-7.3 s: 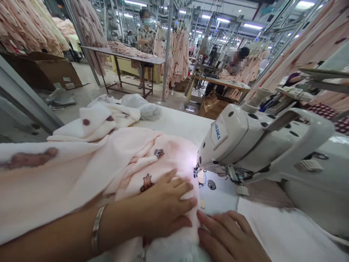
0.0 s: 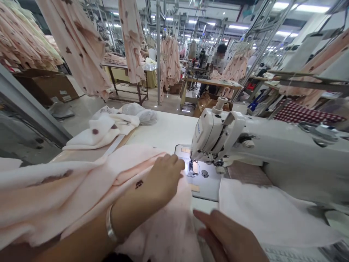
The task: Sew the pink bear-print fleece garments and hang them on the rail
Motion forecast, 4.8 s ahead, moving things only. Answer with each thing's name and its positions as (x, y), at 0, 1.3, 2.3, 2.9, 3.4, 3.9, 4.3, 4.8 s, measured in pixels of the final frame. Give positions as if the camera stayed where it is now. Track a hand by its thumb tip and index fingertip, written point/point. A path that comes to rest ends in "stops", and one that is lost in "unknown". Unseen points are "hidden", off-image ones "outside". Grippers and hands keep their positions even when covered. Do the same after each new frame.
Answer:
pink bear-print fleece garment: (104, 186) (97, 187) (112, 171) (116, 175) (120, 168) (122, 161) (116, 163) (113, 147)
left hand: (179, 176)/(181, 173) (182, 169)/(180, 168) (189, 193)/(192, 176) (187, 192)/(190, 190) (188, 178)/(189, 179) (188, 165)/(186, 168) (183, 161)/(186, 161) (185, 142)/(187, 141)
right hand: (203, 233)/(193, 217) (185, 215)/(178, 208) (211, 169)/(208, 170) (191, 209)/(185, 209) (195, 201)/(188, 200) (197, 186)/(187, 183) (192, 186)/(195, 185) (206, 176)/(199, 176)

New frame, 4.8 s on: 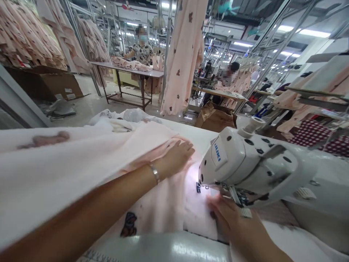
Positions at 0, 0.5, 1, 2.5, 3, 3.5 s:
pink bear-print fleece garment: (106, 160) (101, 185) (101, 183) (114, 175) (119, 171) (112, 191)
left hand: (192, 158)/(194, 157) (183, 217)/(181, 223) (190, 196)/(192, 188) (196, 208)/(193, 213) (199, 198)/(193, 199) (182, 227)/(179, 220)
right hand: (218, 208)/(208, 206) (197, 242)/(195, 235) (197, 231)/(192, 233) (221, 196)/(213, 199) (213, 197)/(208, 191) (217, 208)/(208, 201)

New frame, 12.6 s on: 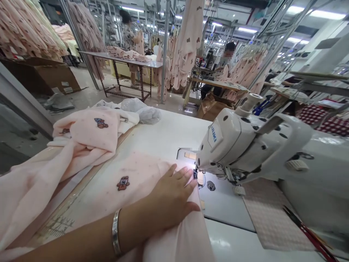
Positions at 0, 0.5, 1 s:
pink bear-print fleece garment: (106, 186) (117, 202) (121, 180)
left hand: (199, 205)/(196, 181) (202, 250)/(200, 210) (188, 203)/(192, 180)

